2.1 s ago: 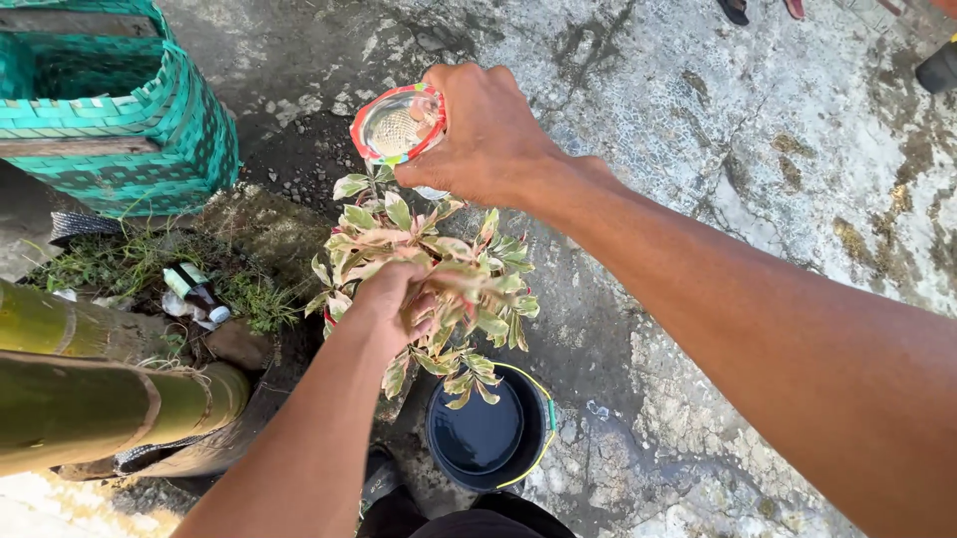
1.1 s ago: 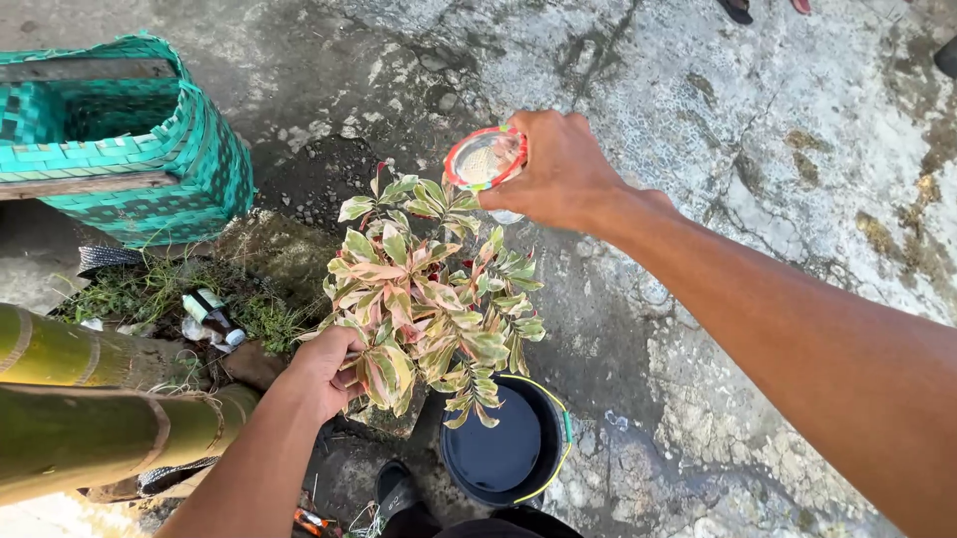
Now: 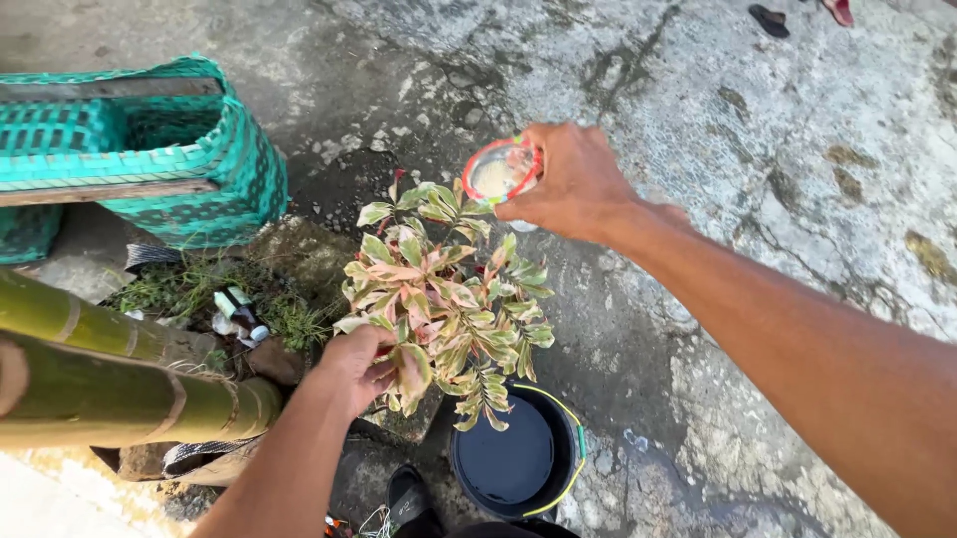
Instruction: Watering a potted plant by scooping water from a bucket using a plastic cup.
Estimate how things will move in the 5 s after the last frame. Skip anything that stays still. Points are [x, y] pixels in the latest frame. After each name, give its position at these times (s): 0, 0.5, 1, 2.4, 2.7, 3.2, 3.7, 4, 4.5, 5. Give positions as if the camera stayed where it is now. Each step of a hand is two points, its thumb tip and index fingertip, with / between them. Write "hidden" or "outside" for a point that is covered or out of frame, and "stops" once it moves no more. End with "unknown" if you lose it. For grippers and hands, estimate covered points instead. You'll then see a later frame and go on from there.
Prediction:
clear plastic cup with red rim: [504, 173] [479, 195] [446, 183] [414, 184] [434, 197] [496, 214] [535, 247] [531, 232] [511, 218] [505, 225]
left hand: [389, 334]/[394, 332] [373, 340]/[372, 340] [360, 337]/[353, 336] [368, 327]/[366, 331] [387, 328]/[380, 328] [433, 337]/[417, 330] [455, 342]/[449, 343] [449, 347]/[444, 338] [439, 344]/[441, 345] [432, 345]/[432, 346]
right hand: [503, 213]/[526, 169] [473, 237]/[495, 179] [442, 226]/[468, 163] [409, 227]/[440, 183] [435, 236]/[460, 203] [494, 255]/[511, 205] [534, 289]/[548, 235] [531, 276]/[546, 219] [514, 261]/[523, 204] [508, 268]/[518, 215]

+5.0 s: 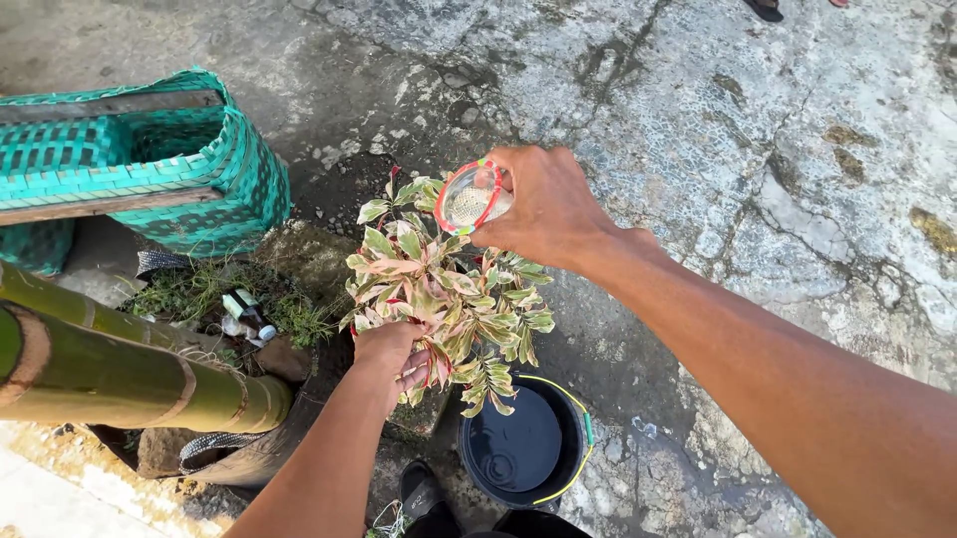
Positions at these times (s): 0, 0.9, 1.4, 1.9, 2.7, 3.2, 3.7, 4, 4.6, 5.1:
clear plastic cup with red rim: [474, 199] [461, 175] [461, 170] [462, 159] [453, 138] [477, 134] [496, 174] [461, 181] [464, 125] [474, 162]
left hand: [422, 329]/[423, 331] [418, 325]/[424, 326] [418, 324]/[421, 325] [410, 333]/[415, 334] [402, 337]/[402, 339] [398, 337]/[399, 336] [399, 334]/[399, 333] [400, 332]/[399, 332] [400, 349]/[398, 348] [399, 336]/[399, 334]
right hand: [479, 240]/[487, 189] [462, 217]/[476, 163] [463, 212]/[475, 159] [467, 200]/[478, 153] [455, 180]/[470, 134] [480, 172]/[494, 131] [499, 210]/[513, 170] [462, 223]/[478, 177] [466, 169]/[478, 124] [477, 201]/[486, 149]

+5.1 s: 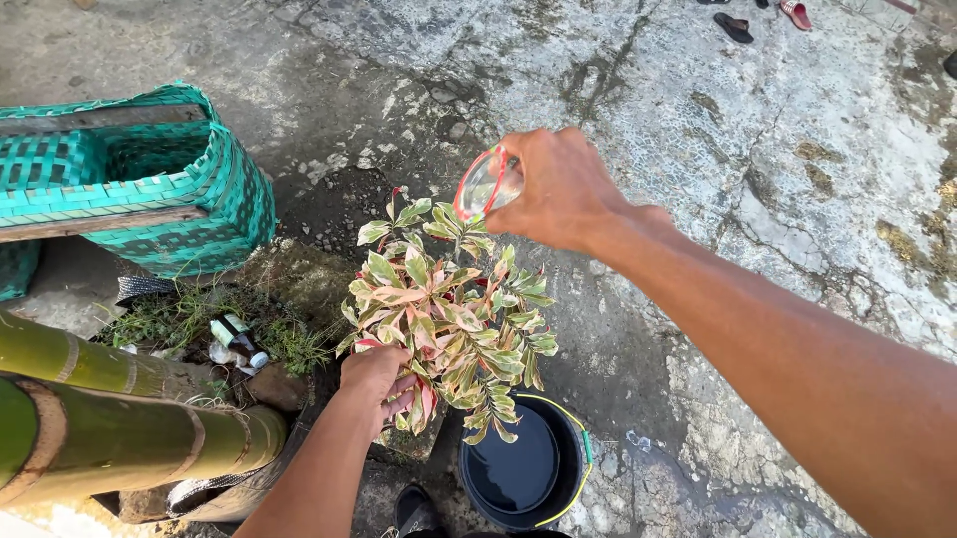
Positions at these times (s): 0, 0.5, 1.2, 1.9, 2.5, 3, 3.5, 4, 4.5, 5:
clear plastic cup with red rim: [490, 184] [471, 162] [494, 195] [473, 157] [479, 195] [493, 176] [491, 179] [485, 189] [449, 184] [415, 119]
right hand: [495, 223]/[502, 170] [476, 206]/[485, 163] [498, 234]/[507, 190] [483, 198]/[492, 159] [483, 236]/[488, 193] [497, 218]/[511, 177] [497, 218]/[506, 175] [491, 229]/[501, 186] [460, 221]/[470, 183] [427, 157]/[436, 117]

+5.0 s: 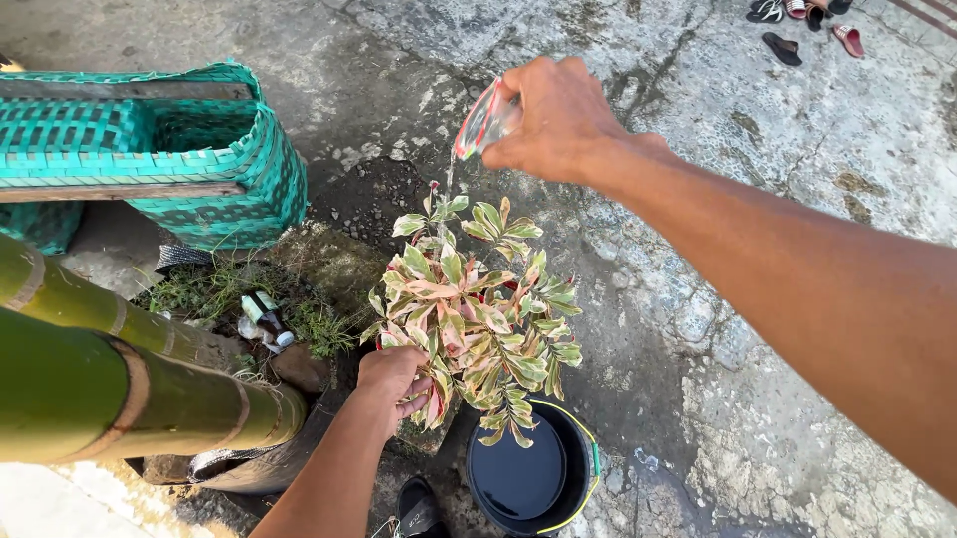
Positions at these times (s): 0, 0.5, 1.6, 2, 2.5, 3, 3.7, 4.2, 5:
clear plastic cup with red rim: [487, 121] [557, 143] [504, 275] [543, 245] [510, 201] [480, 191] [500, 203] [514, 219] [579, 363]
left hand: [423, 358]/[423, 356] [425, 353]/[427, 351] [425, 347]/[423, 338] [425, 356]/[423, 346] [426, 368]/[423, 358] [420, 362]/[419, 351] [417, 369]/[416, 355] [422, 371]/[418, 360] [442, 405]/[442, 405]
right hand: [496, 160]/[508, 121] [561, 173]/[574, 135] [515, 310]/[503, 266] [553, 280]/[553, 229] [519, 238]/[531, 199] [489, 230]/[503, 189] [513, 236]/[509, 178] [537, 248]/[529, 194] [577, 393]/[576, 352]

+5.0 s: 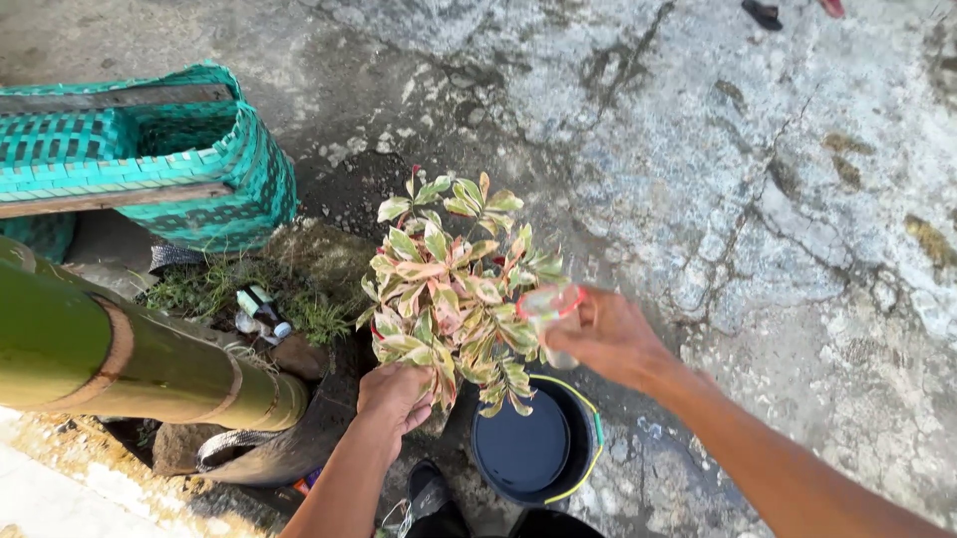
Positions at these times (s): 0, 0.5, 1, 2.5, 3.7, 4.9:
clear plastic cup with red rim: [552, 314] [586, 385] [638, 412] [533, 396] [589, 292] [499, 198]
left hand: [428, 372]/[428, 373] [396, 364]/[404, 365] [427, 394]/[437, 397] [355, 379]/[362, 358] [397, 315]/[387, 324] [389, 318]/[384, 324]
right hand: [551, 341]/[549, 305] [580, 415]/[585, 388] [634, 437]/[618, 416] [522, 412]/[544, 393] [560, 313]/[602, 292] [471, 224]/[517, 199]

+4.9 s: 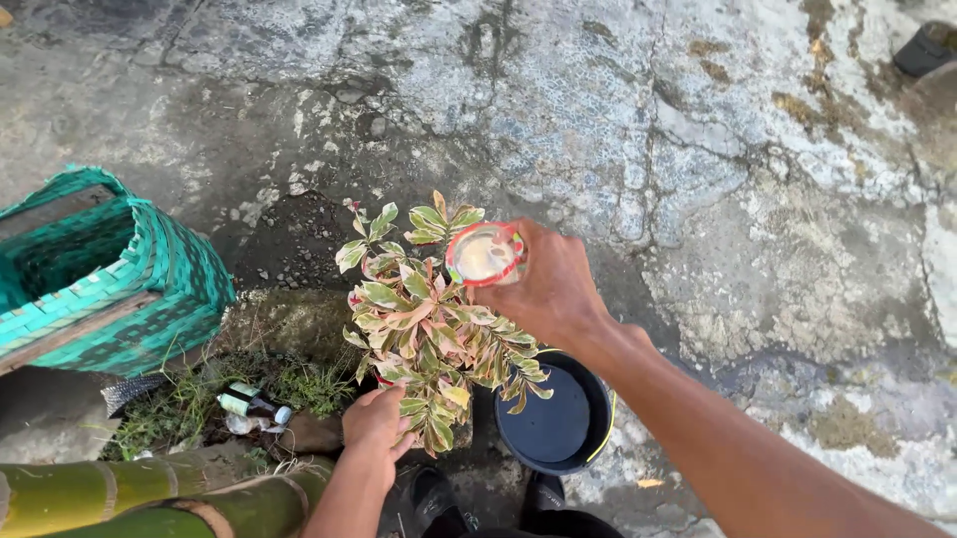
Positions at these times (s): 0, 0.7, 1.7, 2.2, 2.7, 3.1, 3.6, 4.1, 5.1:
clear plastic cup with red rim: [487, 256] [442, 224] [460, 208] [447, 199] [433, 169] [418, 174] [432, 199] [444, 148] [442, 201]
left hand: [402, 385]/[395, 391] [429, 391]/[401, 388] [394, 375]/[380, 371] [409, 383]/[404, 387] [412, 402]/[402, 407] [415, 401]/[405, 410] [415, 403]/[401, 411] [412, 402]/[398, 407] [409, 391]/[403, 401]
right hand: [474, 292]/[501, 248] [435, 259]/[459, 218] [458, 244]/[486, 213] [443, 234]/[469, 196] [435, 203]/[461, 161] [417, 208]/[446, 170] [435, 236]/[467, 199] [446, 182]/[472, 147] [441, 234]/[462, 184]

